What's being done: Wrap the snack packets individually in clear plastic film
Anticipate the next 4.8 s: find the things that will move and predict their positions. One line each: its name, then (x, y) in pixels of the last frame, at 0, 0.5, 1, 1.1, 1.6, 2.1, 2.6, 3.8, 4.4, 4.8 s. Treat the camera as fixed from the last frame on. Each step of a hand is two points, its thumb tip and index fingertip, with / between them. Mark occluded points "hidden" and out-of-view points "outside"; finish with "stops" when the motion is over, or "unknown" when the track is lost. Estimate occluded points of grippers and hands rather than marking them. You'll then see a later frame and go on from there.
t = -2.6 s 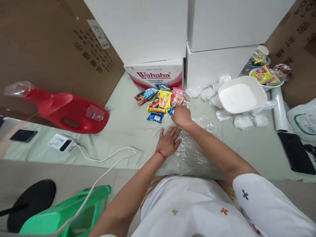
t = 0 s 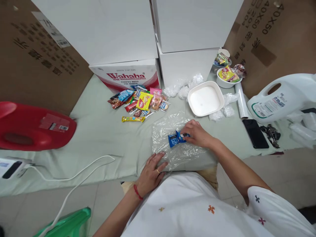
blue snack packet with cookie picture: (181, 137) (181, 136) (179, 137) (179, 137) (183, 136) (175, 139) (176, 138) (176, 134) (173, 136) (175, 137)
clear plastic film sheet: (175, 141) (175, 141) (175, 141) (175, 140) (173, 137) (171, 136) (173, 133) (162, 132) (169, 135) (172, 138)
left hand: (164, 170)/(168, 164) (164, 171)/(166, 167) (158, 166)/(162, 166) (157, 165)/(161, 164) (158, 165)/(161, 162) (158, 166)/(161, 165) (156, 159)/(159, 159) (169, 142)/(176, 135) (169, 145)/(176, 140) (155, 132)/(153, 130)
right hand: (182, 138)/(178, 135) (181, 138)/(176, 133) (196, 163)/(189, 148) (199, 157)/(194, 152) (191, 139)/(187, 128) (178, 143)/(172, 135) (198, 144)/(194, 145) (165, 121)/(158, 115) (182, 139)/(173, 141) (184, 141)/(174, 142)

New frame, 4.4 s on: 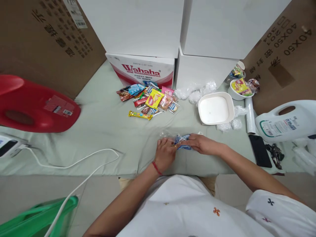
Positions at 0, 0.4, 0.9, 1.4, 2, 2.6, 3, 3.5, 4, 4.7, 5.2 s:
blue snack packet with cookie picture: (183, 142) (182, 142) (184, 140) (181, 138) (188, 139) (211, 113) (238, 151) stops
clear plastic film sheet: (181, 140) (178, 142) (185, 139) (183, 138) (188, 139) (211, 113) (238, 151) stops
white square dish: (216, 109) (216, 109) (216, 109) (216, 109) (216, 109) (216, 109) (216, 109) (223, 115) (242, 146) stops
clear plastic film sheet: hidden hidden hidden hidden hidden hidden hidden hidden (209, 119) (194, 120) (187, 124)
left hand: (174, 148)/(182, 144) (163, 133)/(160, 130) (183, 137)/(185, 144) (182, 139)/(174, 129) (188, 146)/(192, 139) (171, 150)/(172, 143) (167, 151)/(171, 143) (169, 150)/(173, 147) (167, 148)/(169, 146) (171, 130)/(171, 130) (186, 128)/(185, 128)
right hand: (190, 145)/(180, 146) (190, 147)/(180, 146) (188, 150)/(180, 149) (193, 138)/(193, 136) (194, 139)/(190, 145) (216, 116)/(216, 110) (221, 120)/(213, 115) (227, 133)/(222, 132) (249, 162)/(241, 158) (196, 119)/(192, 117) (188, 123)/(187, 123)

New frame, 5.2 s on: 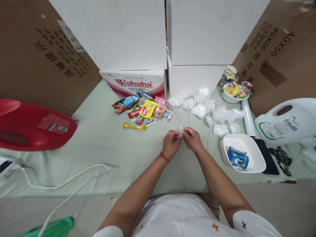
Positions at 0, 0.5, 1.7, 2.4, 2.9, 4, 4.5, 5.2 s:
clear plastic film sheet: (181, 132) (179, 136) (174, 127) (176, 136) (179, 135) (174, 145) (169, 142) (163, 142)
left hand: (180, 137)/(180, 137) (172, 132)/(170, 137) (165, 126)/(166, 130) (168, 126)/(168, 134) (165, 126)/(168, 133) (153, 148)/(150, 148) (186, 155)/(182, 148) (178, 136)/(176, 138)
right hand: (182, 132)/(181, 132) (188, 129)/(187, 130) (187, 129)/(185, 124) (185, 132)/(182, 131) (189, 126)/(187, 131) (193, 126)/(192, 128) (188, 128)/(189, 130) (187, 131)/(185, 133)

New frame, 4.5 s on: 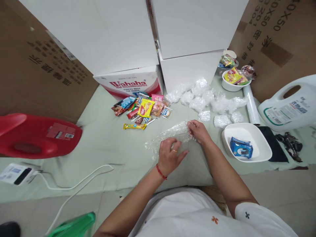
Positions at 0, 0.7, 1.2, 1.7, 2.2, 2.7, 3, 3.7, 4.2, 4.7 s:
clear plastic film sheet: (168, 138) (163, 138) (162, 138) (166, 137) (170, 135) (173, 140) (176, 136) (170, 138) (173, 144) (175, 153)
left hand: (186, 149)/(181, 143) (177, 131)/(176, 133) (171, 126)/(172, 130) unknown
right hand: (186, 122)/(188, 125) (185, 125)/(184, 127) (183, 128)/(184, 131) (188, 119)/(182, 127) (189, 127)/(189, 129) (185, 129)/(188, 137) (200, 119)/(195, 129) (194, 137)/(198, 142) (193, 143)/(196, 142) (197, 147)/(198, 147)

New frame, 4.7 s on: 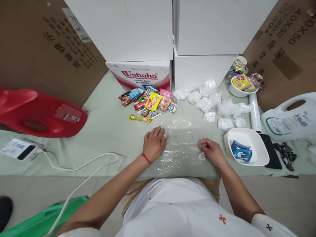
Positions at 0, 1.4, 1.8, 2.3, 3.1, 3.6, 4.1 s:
clear plastic film sheet: (180, 148) (168, 145) stops
white and blue cracker packet: (172, 109) (158, 112) (162, 122) (168, 138) stops
yellow snack packet: (154, 101) (154, 101) (154, 101) (154, 101) (164, 112) stops
left hand: (164, 137)/(164, 131) (160, 137)/(160, 126) stops
right hand: (200, 146)/(201, 145) (156, 114)/(162, 112) (152, 116)/(155, 108) (172, 143)/(163, 133) (166, 117)/(164, 108) (161, 102)/(159, 96) (152, 94)/(155, 91)

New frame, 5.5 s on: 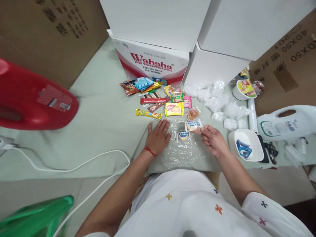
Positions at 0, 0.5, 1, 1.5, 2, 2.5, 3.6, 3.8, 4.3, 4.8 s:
clear plastic film sheet: (184, 145) (184, 145) (184, 143) (183, 133) (186, 130) (188, 133) (186, 133) (188, 135) stops
white and blue cracker packet: (194, 124) (183, 134) (183, 134) (183, 134) (183, 134) (187, 133) (183, 133) (186, 136) (185, 134) (187, 135)
left hand: (170, 133)/(170, 122) (167, 134)/(168, 123) (165, 171)/(169, 167) (160, 134)/(159, 135) (168, 130)/(173, 126) (185, 137)/(188, 135) (177, 139)/(182, 136) (176, 139)/(182, 134) (173, 125)/(169, 126) (186, 132)/(187, 136)
right hand: (201, 128)/(203, 131) (201, 146)/(201, 145) (206, 159)/(201, 159) (204, 128)/(202, 130) (203, 122)/(199, 120) (186, 113)/(184, 115) (181, 123)/(176, 124) (189, 133)/(180, 134) (191, 142)/(182, 141) (191, 145)/(184, 144)

